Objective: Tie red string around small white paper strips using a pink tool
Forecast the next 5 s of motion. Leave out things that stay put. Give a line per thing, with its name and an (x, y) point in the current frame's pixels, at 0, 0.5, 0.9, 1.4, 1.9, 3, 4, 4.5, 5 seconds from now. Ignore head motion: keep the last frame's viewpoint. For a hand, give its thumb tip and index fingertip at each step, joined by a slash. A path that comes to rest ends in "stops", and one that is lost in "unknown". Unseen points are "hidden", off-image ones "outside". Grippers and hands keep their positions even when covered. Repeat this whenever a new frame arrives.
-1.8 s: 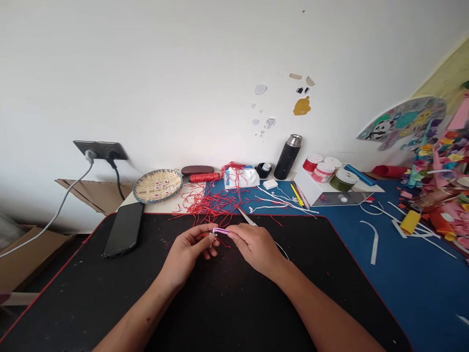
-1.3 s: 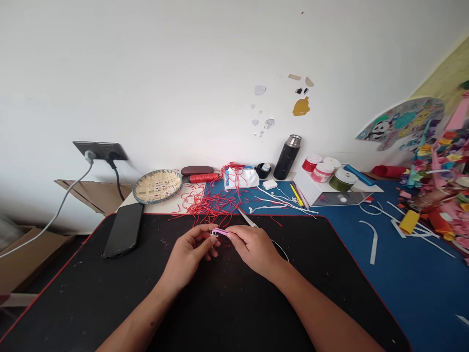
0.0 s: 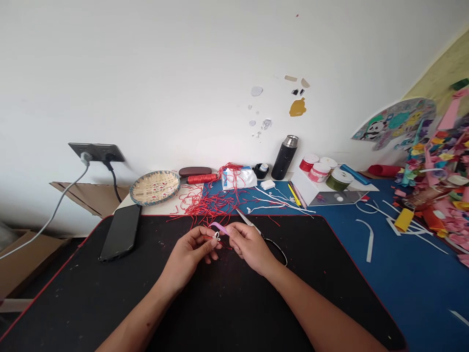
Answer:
pink curved tweezers: (224, 230) (219, 233) (223, 231) (223, 233) (223, 239) (223, 244) (225, 251) (227, 254) (235, 240)
small white paper piece with red string: (217, 237) (219, 240) (212, 232) (208, 235) (207, 243) (207, 249) (209, 258) (210, 260) (211, 252)
left hand: (221, 240)/(216, 238) (223, 242)/(220, 242) (215, 233)/(213, 233) (213, 235)/(212, 235) (210, 244)/(211, 244) (210, 251)/(213, 250) (209, 264)/(219, 260) (212, 265)/(221, 263) (214, 253)/(221, 252)
right hand: (226, 225)/(224, 237) (222, 231)/(222, 239) (225, 231)/(223, 237) (227, 234)/(221, 235) (225, 241)/(222, 243) (226, 245)/(226, 247) (229, 250)/(235, 251) (234, 254)/(237, 255) (238, 243)/(236, 244)

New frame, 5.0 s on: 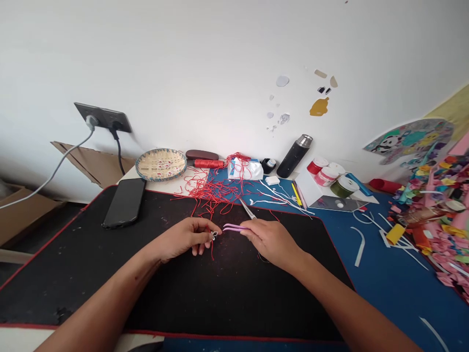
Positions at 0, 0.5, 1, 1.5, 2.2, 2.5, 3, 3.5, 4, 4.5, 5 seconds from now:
pink curved tweezers: (238, 228) (229, 205) (230, 213) stops
small white paper piece with red string: (214, 236) (217, 222) (221, 226) stops
left hand: (218, 237)/(222, 237) (222, 224)/(219, 222) (227, 230)/(222, 230) (226, 233)/(219, 230) (225, 230)/(218, 230) stops
right hand: (242, 231)/(239, 232) (226, 207)/(223, 214) (225, 217)/(228, 225) (224, 220)/(229, 229) (223, 220)/(228, 228) (224, 220)/(230, 229) (224, 220)/(230, 229) (224, 220)/(227, 228) (225, 218)/(228, 227) (223, 223)/(225, 227) (221, 222)/(225, 226)

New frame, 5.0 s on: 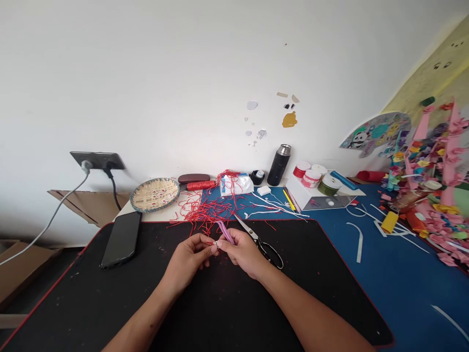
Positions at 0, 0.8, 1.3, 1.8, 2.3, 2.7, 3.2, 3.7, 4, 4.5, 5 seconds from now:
small white paper piece with red string: (216, 245) (217, 246) (217, 244) (218, 245) (218, 246) (219, 244) (218, 246) (214, 239) (209, 235) stops
left hand: (221, 246)/(215, 247) (223, 247)/(216, 248) (222, 246)/(214, 247) (223, 248)/(215, 248) (223, 247)/(216, 250) (222, 246)/(216, 249) (222, 247)/(216, 250) (219, 241)/(213, 244) (213, 237)/(209, 239) stops
right hand: (216, 241)/(221, 244) (216, 240)/(221, 244) (218, 240)/(222, 243) (219, 236)/(224, 244) (217, 241)/(223, 245) (220, 236)/(225, 242) (218, 240)/(224, 244) (221, 232)/(222, 242) (224, 229)/(217, 236) (222, 231)/(216, 239) (221, 233)/(217, 241)

